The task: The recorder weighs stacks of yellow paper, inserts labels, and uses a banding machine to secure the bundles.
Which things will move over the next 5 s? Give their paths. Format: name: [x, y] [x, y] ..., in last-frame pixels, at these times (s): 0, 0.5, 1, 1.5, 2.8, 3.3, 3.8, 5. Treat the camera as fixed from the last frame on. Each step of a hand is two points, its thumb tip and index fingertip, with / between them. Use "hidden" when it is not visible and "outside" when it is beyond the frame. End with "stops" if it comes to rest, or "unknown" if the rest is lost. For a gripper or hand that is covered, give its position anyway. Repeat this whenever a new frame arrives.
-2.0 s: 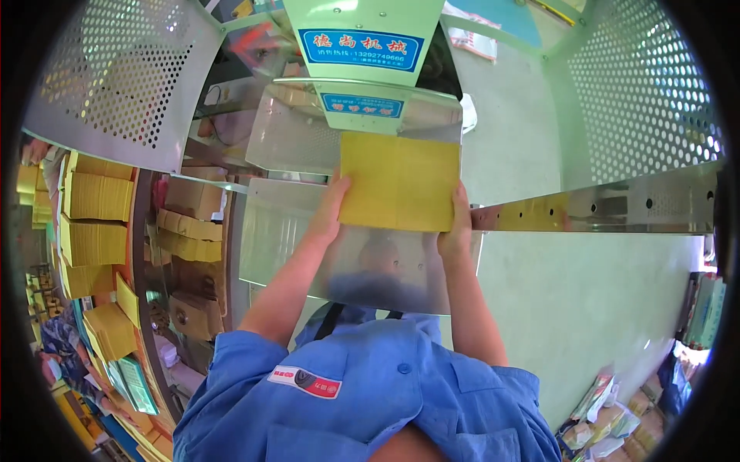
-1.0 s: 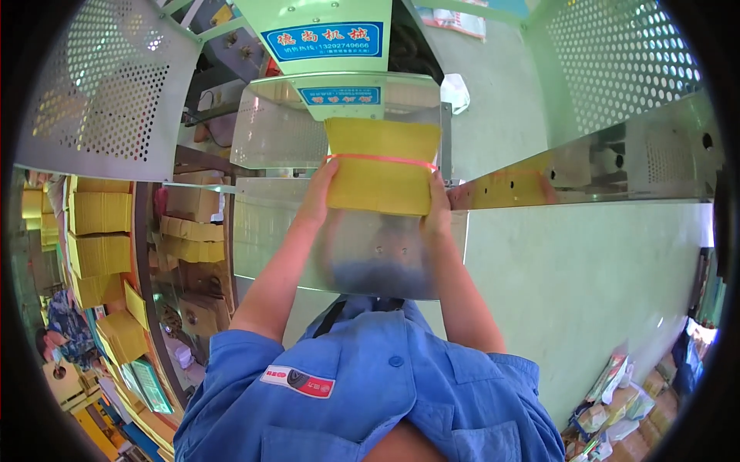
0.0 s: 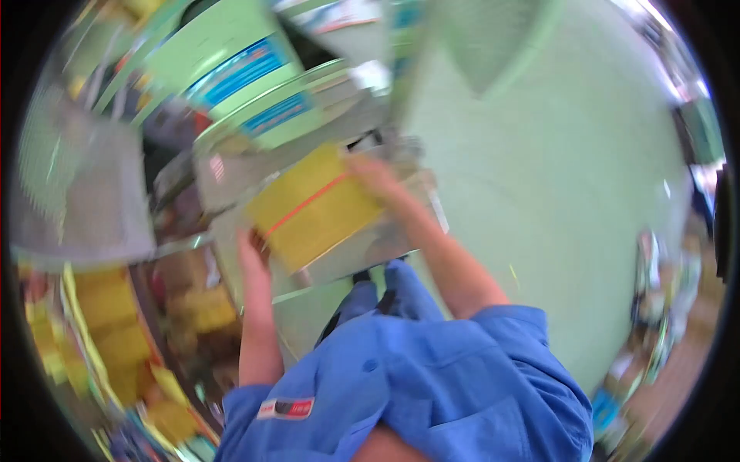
stack of yellow paper: [314, 206] [461, 270] [584, 239] [583, 163] [552, 149] hidden hidden hidden
left hand: [240, 231]/[256, 226] [402, 228]/[416, 230] [572, 197]/[568, 207] [565, 139]/[566, 150] [502, 189]/[487, 201] [559, 309]/[552, 315] [542, 349]/[538, 346] outside
right hand: [347, 165]/[343, 168] [505, 270]/[490, 257] [599, 245]/[585, 239] [592, 165]/[584, 166] [567, 199]/[567, 204] [526, 175]/[525, 171] [476, 238]/[478, 239] [268, 410]/[269, 410]

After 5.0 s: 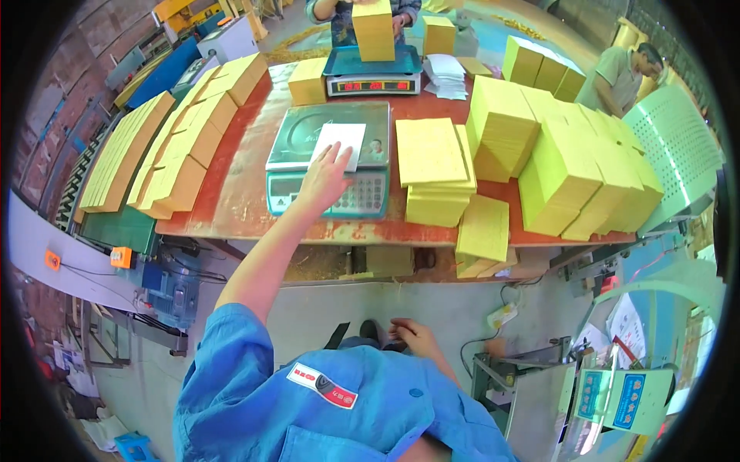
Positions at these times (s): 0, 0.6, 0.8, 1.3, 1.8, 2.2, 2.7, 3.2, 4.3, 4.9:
thin bunch of white labels: [339, 147] [357, 150] [336, 162] [348, 136] [346, 140] [346, 140] [346, 140] [346, 140] hidden hidden
thick bunch of white labels: hidden hidden hidden hidden hidden [444, 66] [444, 66] [450, 52] [339, 127] [344, 129]
left hand: [346, 166]/[349, 154] [333, 183]/[322, 188] [342, 214]/[334, 213] [352, 169]/[344, 161] [345, 154]/[338, 134] [347, 155]/[333, 139] [349, 157]/[335, 143] [349, 160]/[337, 143] [324, 149]/[327, 133] [327, 154]/[332, 151]
right hand: [397, 331]/[390, 324] [357, 191]/[343, 191] [357, 182]/[329, 187] [347, 236]/[338, 226] [424, 57]/[424, 50] [463, 85]/[457, 66] [458, 76]/[449, 72] [457, 58]/[462, 56] [350, 166]/[344, 148] [367, 190]/[362, 182]

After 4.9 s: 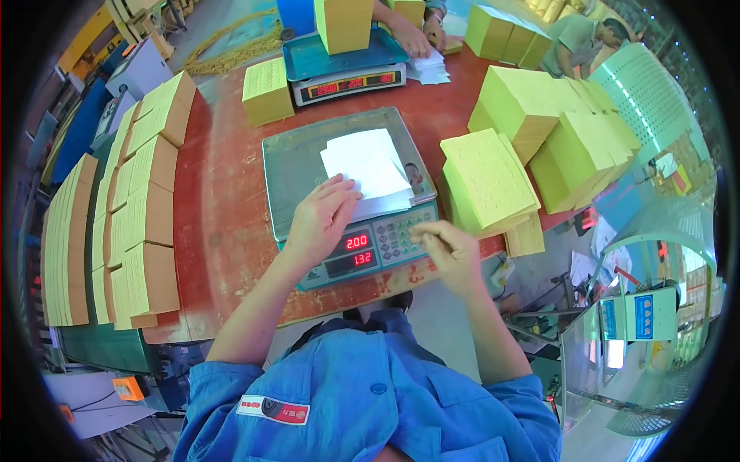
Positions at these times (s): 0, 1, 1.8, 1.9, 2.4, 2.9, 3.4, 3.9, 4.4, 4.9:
white paper label: hidden [320, 181] [312, 183] [276, 197] [355, 205] [460, 177] [472, 183] [524, 214] [495, 82] [401, 129]
white paper label: hidden [372, 199] [397, 191] [399, 217] [404, 286] [522, 259] [509, 242] [508, 250] [530, 253] [524, 250]
left hand: [355, 204]/[357, 197] [368, 231]/[357, 214] [289, 205]/[294, 195] [252, 216]/[257, 205] [325, 216]/[334, 194] [433, 168]/[432, 167] [452, 174]/[450, 172] [520, 191]/[511, 189] [458, 77]/[466, 78] [370, 145]/[368, 128]
right hand: [427, 239]/[418, 231] [389, 218]/[401, 222] [402, 222]/[399, 209] [416, 234]/[411, 229] [425, 285]/[427, 283] [533, 268]/[526, 261] [522, 250]/[515, 244] [519, 251]/[512, 246] [538, 262]/[533, 257] [534, 256]/[530, 251]

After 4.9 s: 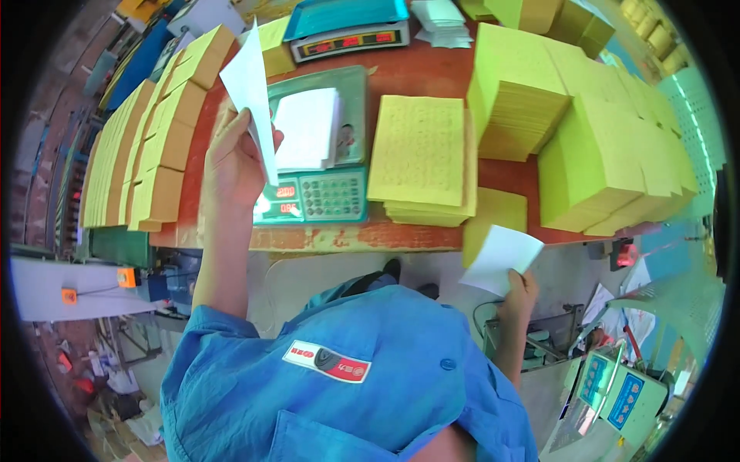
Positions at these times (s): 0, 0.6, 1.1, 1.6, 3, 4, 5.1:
stack of yellow paper: [590, 164] [590, 164] [590, 164] [590, 164] [578, 251] [533, 442] [527, 435]
white paper label: [252, 98] [592, 122] [589, 128] [591, 131] [578, 195] [531, 408] [523, 404]
white paper label: [501, 260] [506, 276] [495, 289] [500, 290] [556, 310] outside hidden
left hand: [241, 112]/[253, 95] [567, 96]/[565, 91] [575, 113]/[565, 88] [573, 106]/[563, 76] [609, 193]/[609, 176] [547, 411]/[561, 398] [547, 405]/[548, 395]
right hand: [510, 272]/[508, 264] [515, 291]/[515, 278] [505, 302]/[502, 292] [511, 300]/[509, 290] [562, 303]/[557, 301] outside [512, 453]/[515, 446]

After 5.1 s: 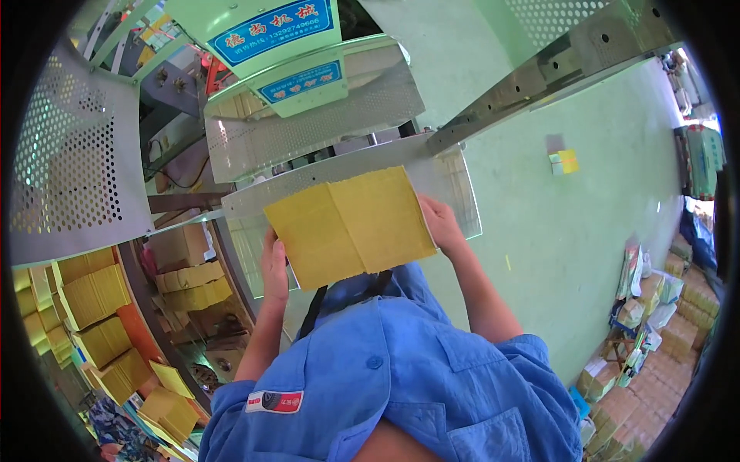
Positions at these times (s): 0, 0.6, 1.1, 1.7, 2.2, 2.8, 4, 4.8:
stack of yellow paper: [351, 226] [348, 226] [351, 196] [376, 168] [371, 167] [378, 168] [364, 207] [364, 176]
white paper label: [289, 274] hidden hidden hidden hidden hidden [299, 251] hidden
left hand: [275, 242]/[280, 223] [281, 236]/[295, 226] [298, 226]/[302, 214] [325, 207]/[338, 198] [324, 204]/[328, 191] [338, 211]/[328, 196] [287, 212]/[296, 210] [295, 187]/[314, 169]
right hand: [417, 205]/[406, 199] [410, 204]/[399, 195] [424, 181]/[412, 164] [448, 162]/[447, 154] [373, 198]/[371, 129] [484, 191]/[494, 164] [431, 188]/[422, 180] [432, 150]/[415, 136]

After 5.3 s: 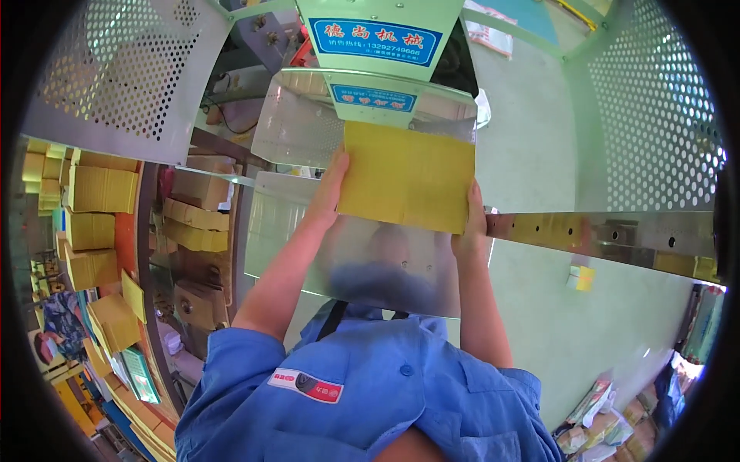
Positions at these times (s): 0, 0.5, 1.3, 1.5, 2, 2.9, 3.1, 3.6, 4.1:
stack of yellow paper: [406, 178] [408, 181] [383, 174] [380, 190] [381, 255] [378, 257] [389, 259] [403, 252] [402, 256]
white paper label: hidden hidden hidden hidden hidden hidden hidden [345, 235] [350, 263]
left hand: [346, 158]/[355, 144] [356, 170]/[368, 164] [345, 153]/[363, 151] [324, 183]/[341, 178] [324, 254]/[333, 245] [317, 256]/[326, 257] [328, 268]/[337, 255] [345, 258]/[345, 246] [345, 232]/[347, 213]
right hand: [474, 186]/[464, 172] [473, 190]/[460, 174] [427, 175]/[437, 157] [433, 189]/[428, 183] [441, 263]/[435, 245] [438, 272]/[430, 260] [438, 269]/[434, 260] [452, 263]/[448, 253] [470, 250]/[471, 232]

